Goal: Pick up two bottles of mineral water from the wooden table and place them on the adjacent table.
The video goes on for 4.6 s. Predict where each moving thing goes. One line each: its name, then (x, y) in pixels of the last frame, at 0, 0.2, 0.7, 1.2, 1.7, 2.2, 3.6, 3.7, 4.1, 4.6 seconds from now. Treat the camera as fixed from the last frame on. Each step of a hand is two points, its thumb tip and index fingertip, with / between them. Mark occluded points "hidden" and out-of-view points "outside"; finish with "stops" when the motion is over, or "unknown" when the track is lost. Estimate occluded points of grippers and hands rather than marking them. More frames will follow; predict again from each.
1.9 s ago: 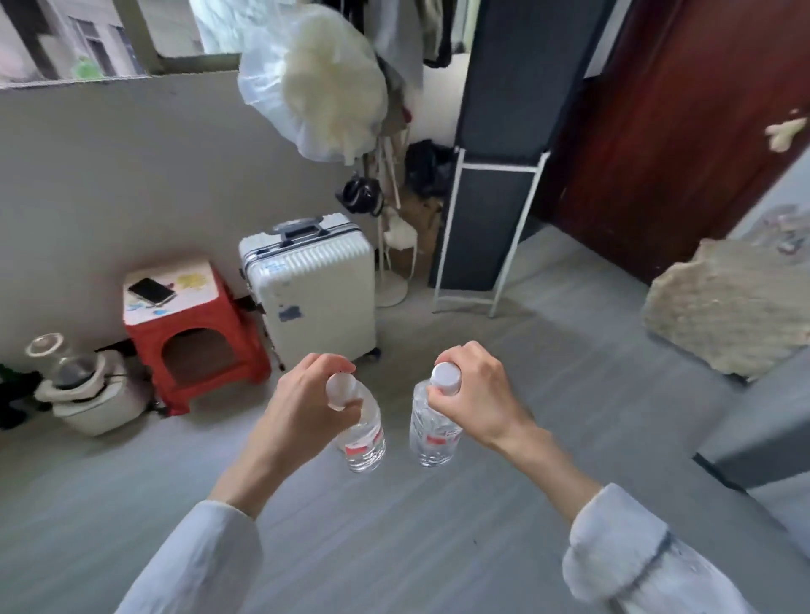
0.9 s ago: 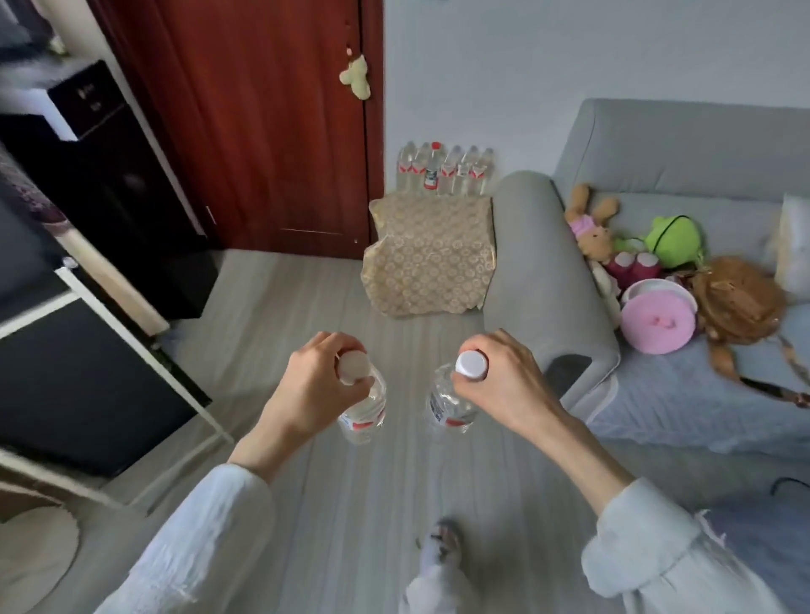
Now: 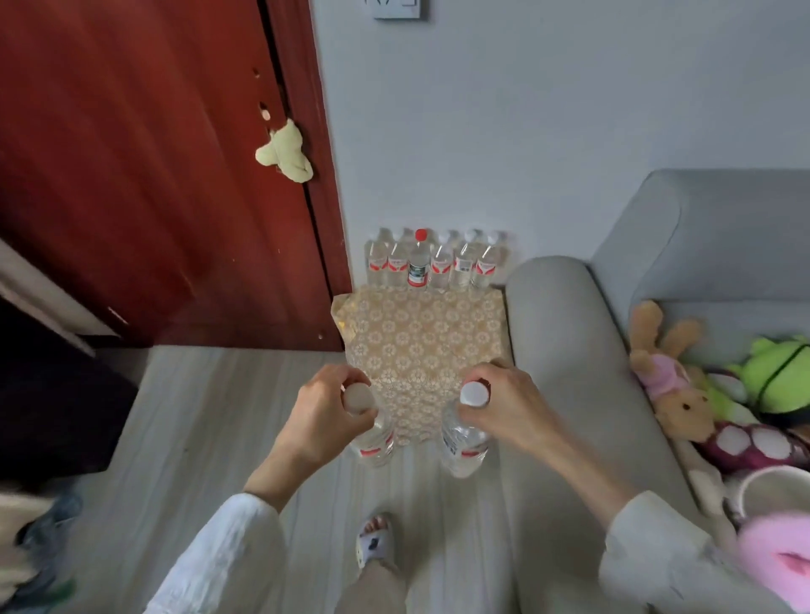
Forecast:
small white-capped water bottle: (371, 430) (363, 323) (371, 261) (375, 253) (381, 253) (372, 238) hidden hidden hidden hidden
small white-capped water bottle: (466, 433) (436, 333) (413, 264) (399, 262) (397, 257) (392, 235) hidden hidden hidden hidden
left hand: (369, 410)/(367, 386) (363, 326)/(362, 307) (371, 266)/(365, 254) (373, 258)/(372, 250) (381, 258)/(376, 246) (364, 244)/(356, 236) unknown
right hand: (463, 406)/(463, 387) (436, 324)/(441, 310) (413, 262)/(413, 254) (399, 258)/(401, 254) (396, 256)/(401, 247) (384, 240)/(391, 237) unknown

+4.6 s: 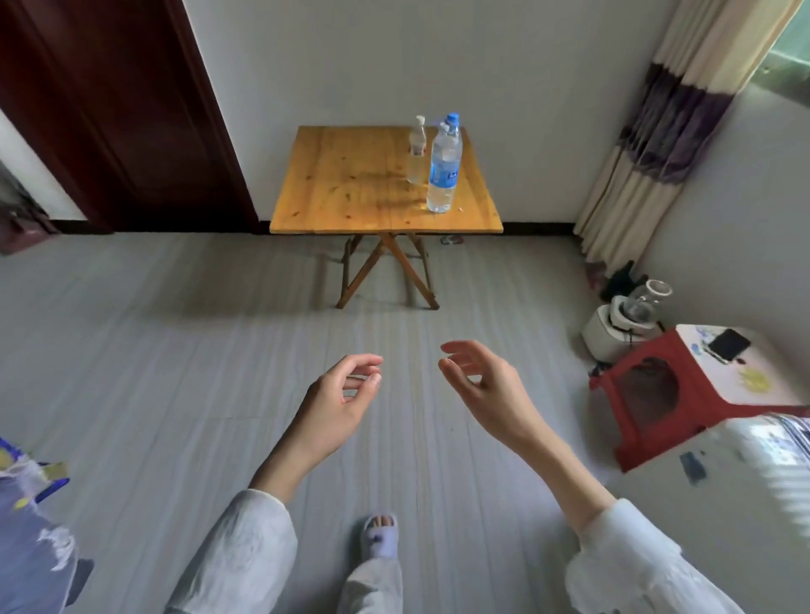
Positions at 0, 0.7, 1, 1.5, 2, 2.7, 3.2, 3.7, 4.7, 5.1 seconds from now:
small water bottle with red and white label: (418, 152) (418, 152) (418, 152) (418, 152) (420, 151) (454, 110) (536, 108) (659, 308) hidden hidden
small water bottle with red label: (442, 130) (442, 130) (442, 130) (442, 130) (435, 134) (477, 85) (556, 113) (648, 345) hidden hidden
left hand: (380, 374)/(389, 362) (411, 142)/(417, 137) (417, 103)/(423, 100) (416, 108)/(418, 100) (421, 132)/(424, 126) (462, 91)/(463, 83) (552, 83)/(564, 70) (695, 300)/(735, 287) unknown
right hand: (440, 358)/(439, 346) (452, 129)/(451, 129) (459, 78)/(456, 81) (443, 105)/(445, 104) (439, 137)/(440, 134) (486, 87)/(492, 82) (582, 96)/(599, 89) (707, 348)/(744, 357) unknown

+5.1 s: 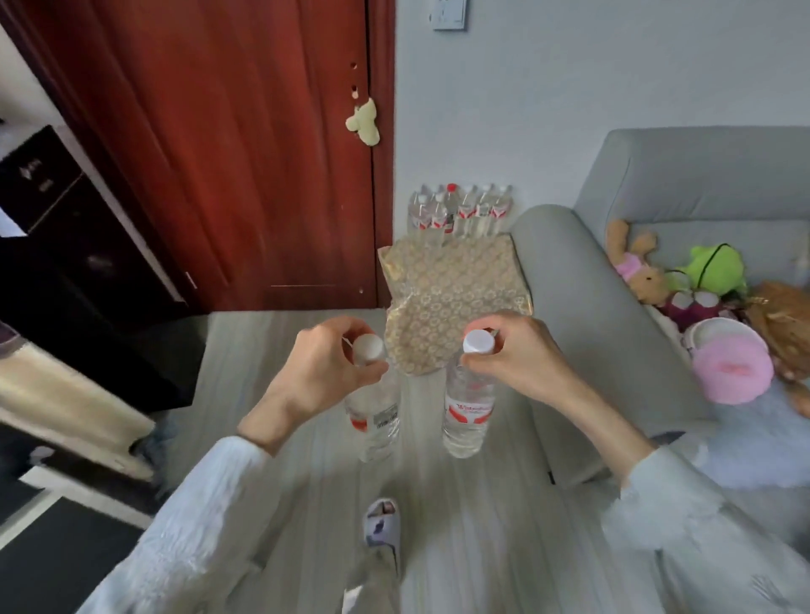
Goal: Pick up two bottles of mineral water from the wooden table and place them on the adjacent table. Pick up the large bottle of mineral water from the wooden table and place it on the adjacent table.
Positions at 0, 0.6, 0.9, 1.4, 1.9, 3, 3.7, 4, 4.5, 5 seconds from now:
small water bottle with red and white label: (373, 403) (422, 205) (446, 191) (464, 189) (457, 198) (459, 166) hidden hidden hidden hidden
small water bottle with red label: (470, 398) (465, 212) (484, 192) (481, 191) (475, 197) (471, 165) hidden hidden hidden hidden
left hand: (389, 364)/(378, 343) (428, 201)/(426, 187) (452, 190)/(449, 180) (464, 195)/(462, 190) (460, 204)/(462, 201) (426, 177)/(423, 175) (331, 272)/(323, 265) (326, 515)/(303, 517) unknown
right hand: (469, 359)/(463, 347) (466, 205)/(467, 194) (481, 188)/(483, 182) (481, 196)/(481, 193) (475, 205)/(473, 199) (441, 173)/(438, 175) (327, 251)/(317, 256) (297, 476)/(285, 498) unknown

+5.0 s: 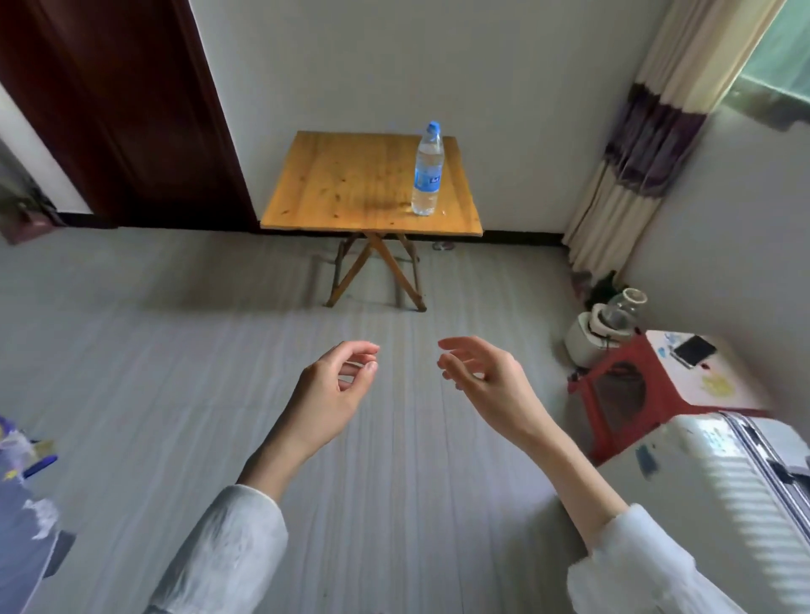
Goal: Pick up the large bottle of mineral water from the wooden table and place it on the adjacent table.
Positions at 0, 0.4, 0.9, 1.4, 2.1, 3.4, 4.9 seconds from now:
large blue-capped water bottle: (428, 171) (428, 171) (428, 171) (428, 171) (412, 163) (436, 154) outside
left hand: (376, 363)/(386, 352) (392, 228)/(397, 220) (405, 151)/(408, 141) (433, 132)/(431, 120) (404, 116)/(408, 119) (433, 109)/(439, 123) unknown
right hand: (442, 354)/(436, 346) (443, 209)/(440, 208) (442, 138)/(441, 139) (430, 161)/(446, 155) (406, 162)/(420, 157) (435, 134)/(445, 132) outside

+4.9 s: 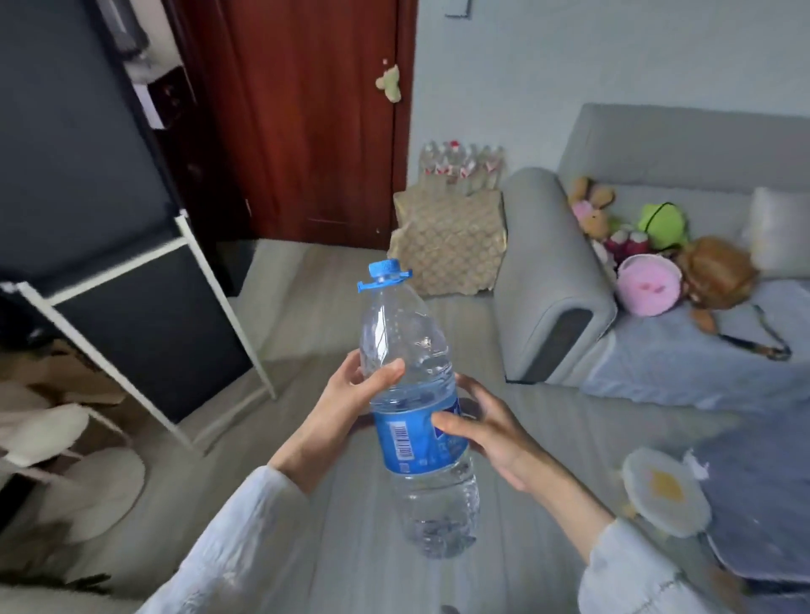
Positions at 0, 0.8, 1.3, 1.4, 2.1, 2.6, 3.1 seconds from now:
large blue-capped water bottle: (415, 411) (461, 184) (467, 138) (471, 136) (495, 158) (487, 175) (485, 174)
left hand: (405, 364)/(402, 350) (465, 132)/(458, 138) (471, 96)/(463, 101) (476, 96)/(468, 101) (503, 142)/(491, 137) (495, 159)/(484, 152) (494, 160)/(480, 154)
right hand: (431, 423)/(430, 382) (471, 165)/(472, 158) (472, 123)/(476, 114) (478, 120)/(480, 115) (499, 152)/(498, 140) (491, 171)/(490, 159) (487, 167)/(490, 155)

